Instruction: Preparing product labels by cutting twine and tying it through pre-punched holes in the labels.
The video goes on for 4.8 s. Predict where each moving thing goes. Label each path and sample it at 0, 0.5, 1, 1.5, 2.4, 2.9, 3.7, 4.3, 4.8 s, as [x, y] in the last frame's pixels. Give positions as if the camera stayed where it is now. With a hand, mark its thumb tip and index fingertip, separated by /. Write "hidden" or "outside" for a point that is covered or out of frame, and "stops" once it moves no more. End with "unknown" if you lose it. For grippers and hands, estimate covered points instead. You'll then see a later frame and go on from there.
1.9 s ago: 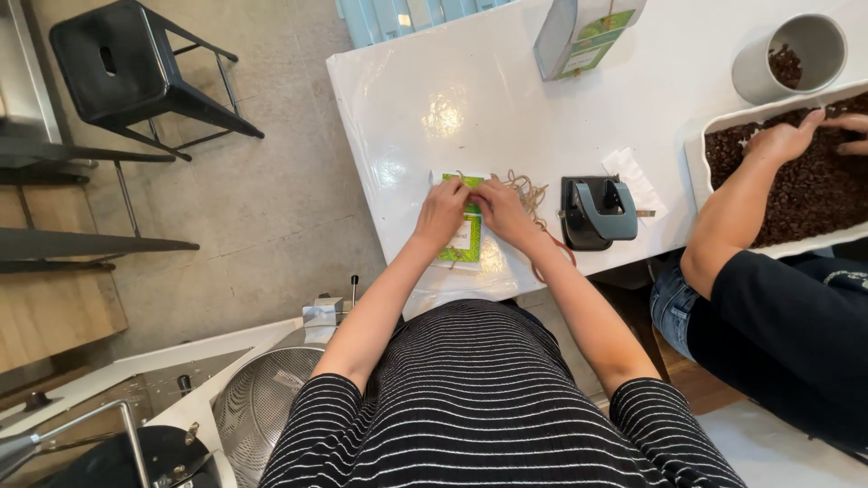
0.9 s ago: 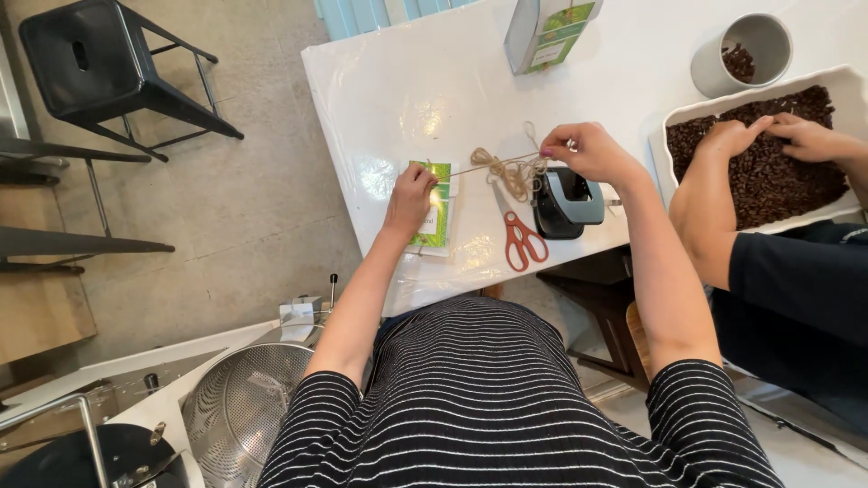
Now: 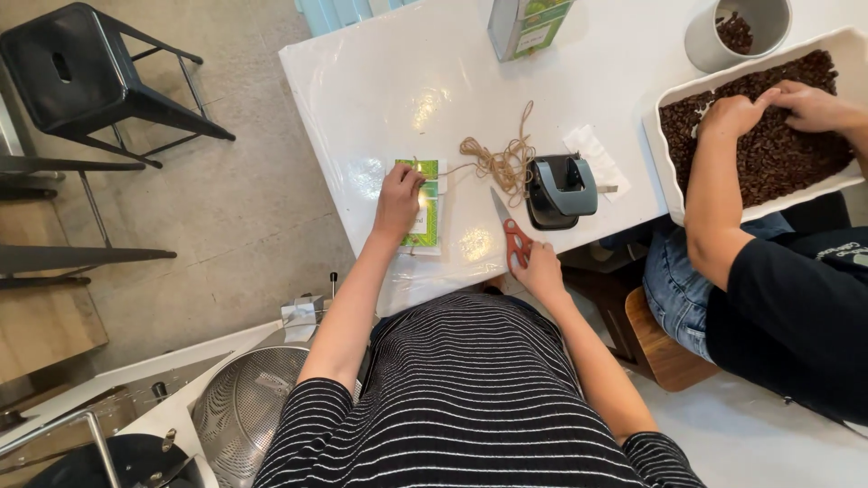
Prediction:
red-handled scissors: [511, 230] [525, 228] [517, 204] [521, 198] [500, 212] [475, 226] [445, 228] stops
short piece of jute twine: hidden hidden hidden hidden [451, 169] [448, 173] [437, 173] [451, 184] [444, 189]
right hand: [508, 263]/[530, 251] [514, 232]/[510, 255] [507, 200]/[505, 223] [517, 191]/[510, 217] [493, 239]/[515, 242] [474, 202]/[476, 196] [451, 176]/[453, 158] [484, 197]/[481, 200] [471, 212]/[452, 209]

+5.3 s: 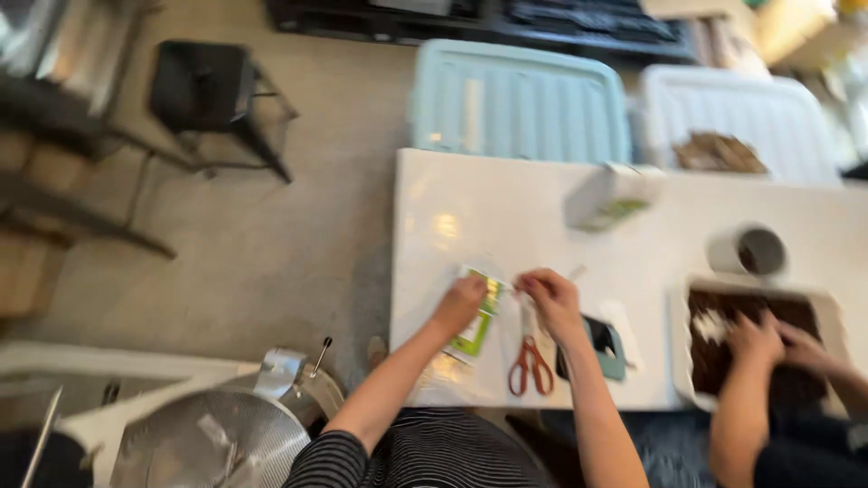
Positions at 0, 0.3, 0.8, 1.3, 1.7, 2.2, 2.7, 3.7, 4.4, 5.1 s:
small white pouch with green label: [476, 313] [497, 337] [469, 279] [475, 285] [483, 289] [483, 290] [487, 290] [480, 290] [473, 292] [473, 293]
short piece of jute twine: [505, 285] [530, 307] [484, 238] [479, 252] [476, 254] [476, 252] [476, 254] [482, 245] stops
left hand: [485, 288]/[484, 291] [529, 339]/[525, 300] [486, 265]/[477, 250] [475, 269]/[472, 268] [475, 271]/[471, 271] [472, 258]/[474, 256] [469, 255]/[470, 256] [490, 260]/[477, 255] [480, 251]/[482, 249] [480, 249]/[475, 246]
right hand: [525, 278]/[520, 275] [542, 316]/[534, 312] [498, 239]/[493, 234] [486, 250]/[484, 250] [482, 253]/[480, 253] [477, 255]/[475, 251] [479, 256]/[471, 247] [489, 244]/[490, 248] [483, 264]/[487, 264] [482, 261]/[482, 263]

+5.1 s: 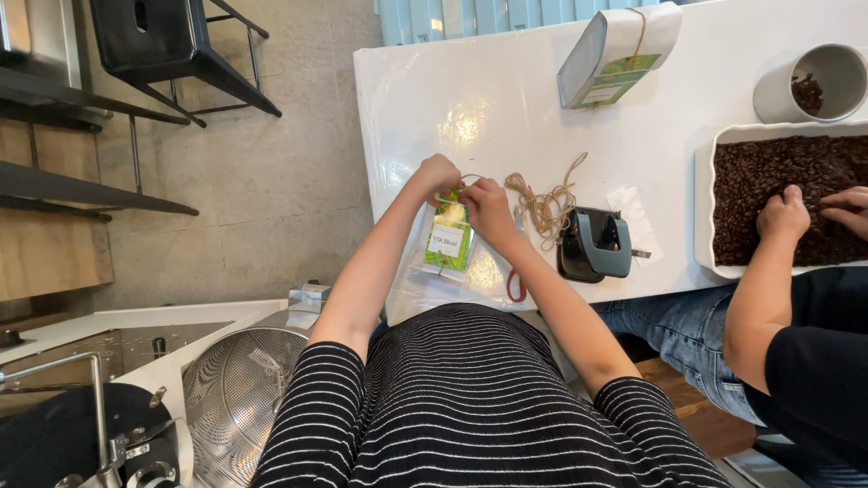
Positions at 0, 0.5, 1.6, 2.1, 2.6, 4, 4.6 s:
right hand: [460, 198]/[460, 200] [465, 189]/[465, 186] [467, 184]/[467, 184] [481, 176]/[480, 172] [514, 156]/[512, 157] [469, 200]/[454, 203] [464, 189]/[467, 184]

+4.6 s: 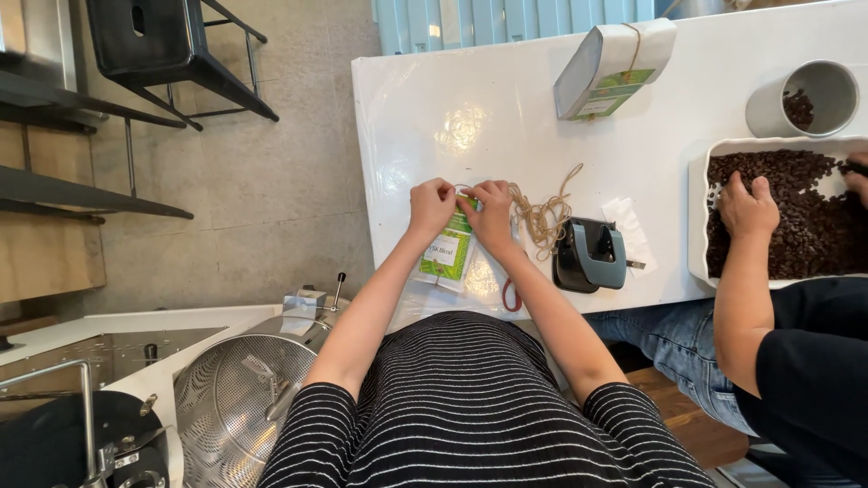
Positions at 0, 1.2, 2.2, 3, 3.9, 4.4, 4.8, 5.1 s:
short piece of jute twine: [461, 187] [467, 184] [480, 196] [484, 193] [477, 205] [475, 189] [468, 193] [466, 200]
left hand: [454, 192]/[455, 193] [456, 194]/[454, 193] [468, 205]/[467, 203] [467, 206]/[465, 202] [467, 206]/[465, 206] [465, 195]/[466, 198] stops
right hand: [460, 200]/[462, 195] [473, 195]/[469, 189] [497, 192]/[495, 191] [509, 184]/[508, 184] [496, 199]/[496, 199] [475, 210]/[464, 210] [477, 199]/[471, 198] [473, 213]/[460, 209]

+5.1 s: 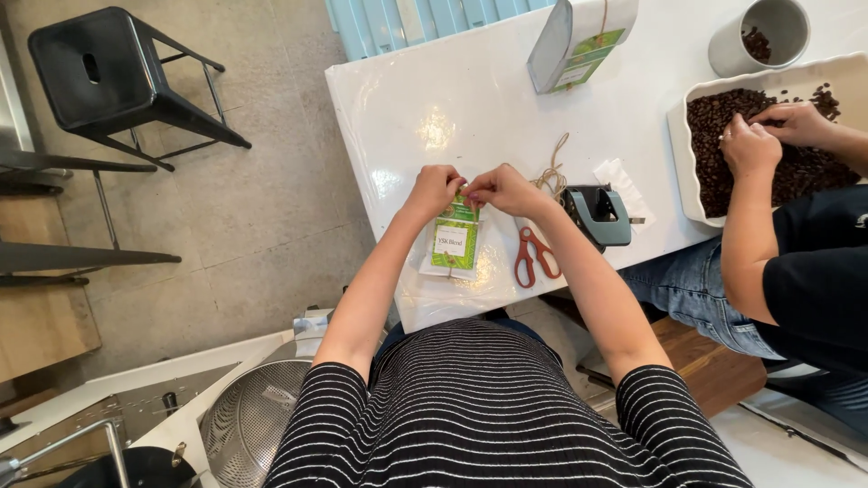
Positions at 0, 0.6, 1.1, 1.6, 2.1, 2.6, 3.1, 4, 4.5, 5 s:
right hand: [476, 196]/[462, 195] [459, 196]/[466, 196] [467, 196]/[468, 196] [464, 193]/[454, 181] [468, 193]/[469, 194] [477, 192]/[475, 190] [473, 193]/[473, 194] [482, 188]/[485, 189] [510, 170]/[509, 175] [507, 169]/[503, 174]

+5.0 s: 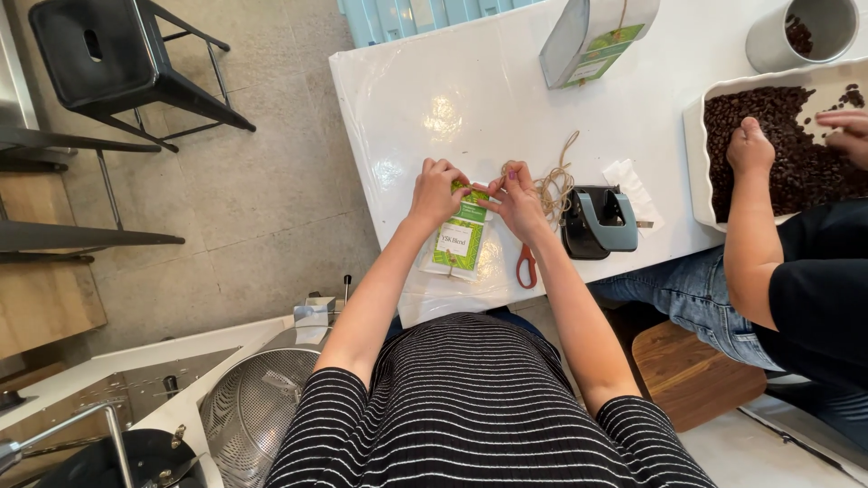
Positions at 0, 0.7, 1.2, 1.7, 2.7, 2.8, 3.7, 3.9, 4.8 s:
short piece of jute twine: [479, 187] [481, 188] [480, 171] [480, 162] [476, 173] [475, 173] [461, 185] [464, 186] [466, 180]
right hand: [511, 168]/[507, 172] [507, 170]/[503, 175] [465, 190]/[470, 185] [465, 190]/[466, 187] [481, 173]/[474, 164] [483, 173]/[481, 166] [461, 193]/[468, 192] [462, 196]/[469, 196] [468, 186]/[477, 182]

